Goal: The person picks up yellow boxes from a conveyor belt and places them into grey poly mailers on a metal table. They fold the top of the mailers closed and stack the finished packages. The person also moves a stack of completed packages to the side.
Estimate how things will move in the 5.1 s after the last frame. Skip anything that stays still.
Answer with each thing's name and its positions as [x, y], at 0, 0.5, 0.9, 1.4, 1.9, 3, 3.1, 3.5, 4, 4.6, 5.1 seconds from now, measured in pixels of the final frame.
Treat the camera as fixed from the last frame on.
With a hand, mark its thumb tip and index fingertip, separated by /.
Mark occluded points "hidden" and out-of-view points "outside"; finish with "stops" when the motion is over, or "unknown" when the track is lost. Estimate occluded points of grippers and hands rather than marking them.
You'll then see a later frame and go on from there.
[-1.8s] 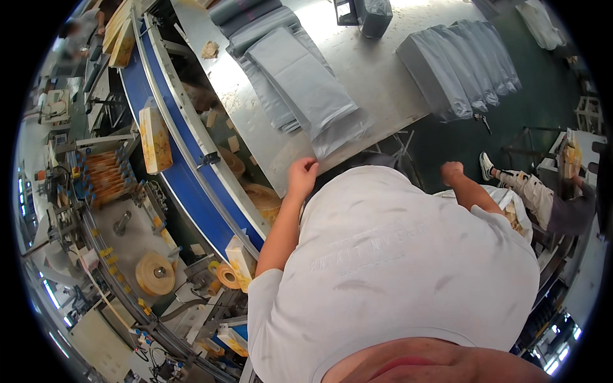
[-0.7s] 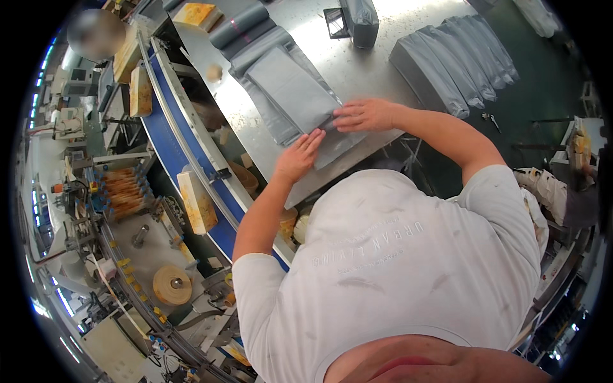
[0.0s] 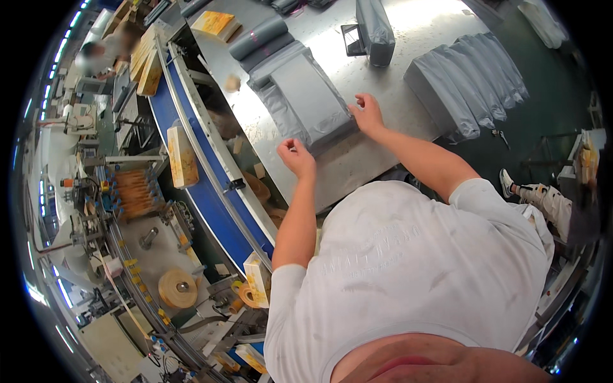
grey poly mailer: [311, 100] [389, 105] [430, 102] stops
yellow floral box: hidden hidden hidden [271, 300] [249, 267] [339, 157] [342, 157] [340, 159] [343, 159] [348, 161] hidden
grey poly mailer: hidden [308, 111] [308, 111] [308, 111] [308, 111] [302, 98] [300, 99] [299, 96] [300, 105] [323, 111] [312, 113]
left hand: [299, 137]/[294, 139] [365, 178]/[366, 162] [348, 181]/[348, 174] [278, 249]/[271, 246] [258, 263]/[244, 262] [307, 127]/[288, 114] [311, 134]/[303, 115] [315, 142]/[307, 126] [327, 155]/[311, 143] [324, 169]/[323, 167] [324, 175]/[321, 177]
right hand: [352, 99]/[357, 98] [422, 140]/[424, 120] [388, 142]/[392, 121] [415, 110]/[416, 95] [393, 138]/[393, 119] [344, 126]/[330, 115] [345, 124]/[330, 115] [347, 122]/[326, 107] [344, 123]/[336, 113] [368, 153]/[369, 151] [354, 168]/[356, 165]

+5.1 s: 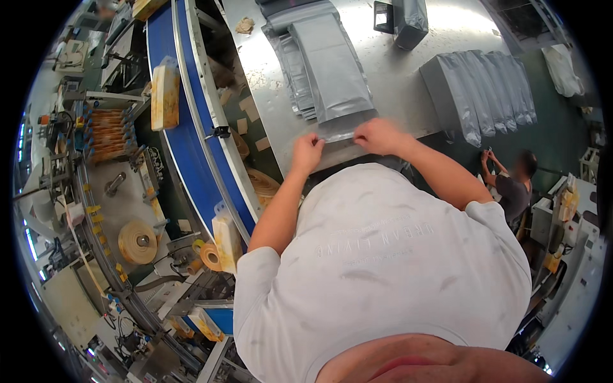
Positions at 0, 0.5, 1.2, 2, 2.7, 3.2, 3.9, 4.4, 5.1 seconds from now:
grey poly mailer: [331, 72] [333, 77] [328, 68] [341, 60] [440, 97] [451, 92] stops
yellow floral box: hidden hidden hidden hidden hidden [233, 263] [177, 175] [342, 116] [345, 114]
grey poly mailer: hidden hidden hidden hidden [323, 64] [323, 64] [323, 64] [323, 64] [312, 42]
left hand: [322, 141]/[318, 143] [327, 150]/[327, 149] [323, 135]/[324, 132] [353, 125]/[340, 101] [337, 144]/[337, 138] [238, 212]/[226, 211] [185, 181]/[154, 179] [315, 85]/[295, 76] [326, 77]/[304, 70]
right hand: [359, 140]/[361, 137] [364, 157]/[368, 154] [380, 119]/[373, 118] [365, 84]/[366, 77] [407, 113]/[420, 94] [415, 104]/[425, 93] [393, 116]/[404, 101] [351, 116]/[346, 101] [359, 95]/[340, 76]

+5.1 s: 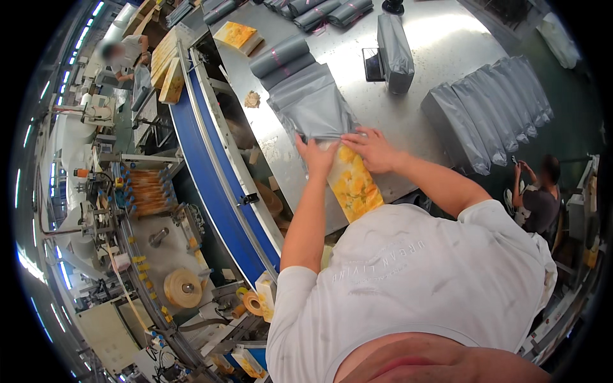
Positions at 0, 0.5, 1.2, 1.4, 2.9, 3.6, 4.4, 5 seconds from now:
grey poly mailer: [316, 110] [314, 112] [334, 137] [333, 136] [335, 143] [338, 145] [335, 132] [339, 123]
left hand: [334, 143]/[314, 137] [320, 160]/[313, 152] [337, 199]/[336, 202] [337, 202]/[332, 204] [349, 206]/[349, 204] [348, 216]/[346, 214] [331, 184]/[327, 185] [355, 179]/[342, 158]
right hand: [366, 156]/[345, 141] [361, 141]/[362, 140] [389, 185]/[390, 188] [375, 195]/[377, 192] [363, 208]/[363, 204] [443, 210]/[445, 209] [380, 160]/[381, 163] [367, 143]/[367, 136]

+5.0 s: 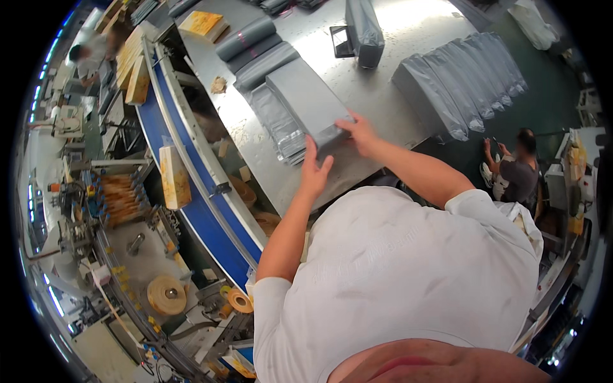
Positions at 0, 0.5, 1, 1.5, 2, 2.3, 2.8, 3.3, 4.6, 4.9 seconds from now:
grey poly mailer: [308, 101] [411, 107] stops
yellow floral box: hidden hidden [278, 335] [262, 311] [169, 237] [306, 154] [329, 148] [334, 144] hidden hidden
grey poly mailer: hidden [298, 107] [298, 107] [298, 107] [298, 107] [298, 107] [290, 89] [285, 100] [304, 118] [304, 121]
left hand: [330, 155]/[314, 135] [324, 185]/[323, 178] [255, 255]/[248, 253] [277, 297]/[262, 296] [188, 231]/[155, 214] [289, 130]/[269, 120] [307, 131]/[297, 116] [300, 141]/[295, 143] [312, 186]/[311, 185] [316, 186]/[316, 183]
right hand: [339, 117]/[338, 112] [384, 154]/[380, 131] [384, 132]/[386, 114] [387, 130]/[390, 125] [363, 146]/[365, 124] [325, 156]/[324, 131] [330, 113]/[312, 96] [330, 112]/[323, 103] [315, 183]/[312, 177] [319, 188]/[320, 184]

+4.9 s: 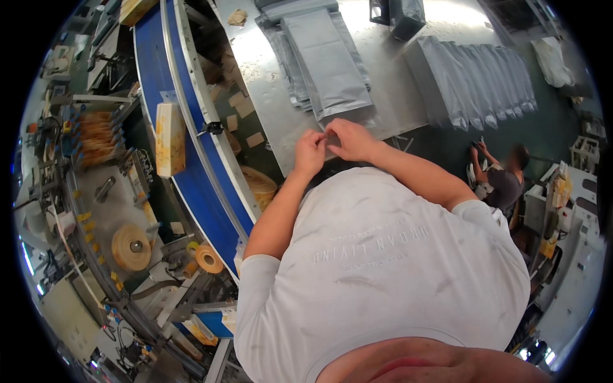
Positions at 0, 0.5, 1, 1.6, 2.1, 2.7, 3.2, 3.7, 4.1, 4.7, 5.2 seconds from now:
grey poly mailer: [328, 69] [327, 74] [321, 64] [322, 59] [378, 66] [410, 90] stops
yellow floral box: hidden hidden hidden hidden hidden hidden [254, 293] [238, 263] [224, 233] [185, 145] [331, 112]
left hand: [323, 139]/[324, 136] [323, 151]/[321, 149] [322, 129]/[326, 122] [301, 97]/[296, 100] [366, 129]/[364, 106] [302, 152]/[299, 145] [258, 268]/[243, 266] [246, 262]/[233, 248] [233, 235]/[205, 228] [182, 153]/[144, 142] [309, 78]/[285, 64]
right hand: [330, 141]/[331, 136] [413, 164]/[415, 169] [376, 109]/[365, 112] [362, 80]/[364, 86] [404, 103]/[414, 83] [392, 104]/[399, 94] [398, 103]/[403, 89] [394, 107]/[399, 90] [390, 119]/[393, 101] [350, 93]/[346, 70] [346, 92]/[342, 82]

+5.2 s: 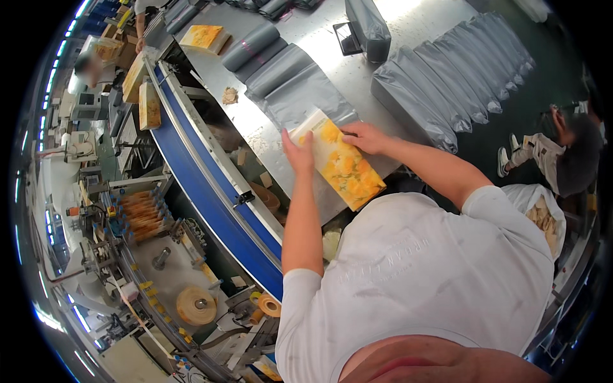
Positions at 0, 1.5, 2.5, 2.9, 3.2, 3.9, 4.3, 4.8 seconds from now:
yellow floral box: [339, 161] [338, 159] [341, 161] [334, 158] [350, 174] hidden hidden hidden
grey poly mailer: [306, 100] [295, 103] [300, 101] [303, 103] [340, 119] [330, 107] [333, 111] [333, 116]
left hand: [309, 136]/[284, 129] [307, 155]/[296, 147] [304, 128]/[302, 126] [302, 141]/[297, 136] [329, 176]/[328, 173] [338, 173]/[336, 174] [338, 179]/[338, 176] [345, 179]/[345, 177]
right hand: [346, 138]/[339, 129] [340, 117]/[337, 106] [330, 118]/[327, 108] [348, 127]/[351, 125] [374, 166]/[376, 165] [351, 170]/[346, 161] [354, 180]/[354, 177] [364, 168]/[366, 166]

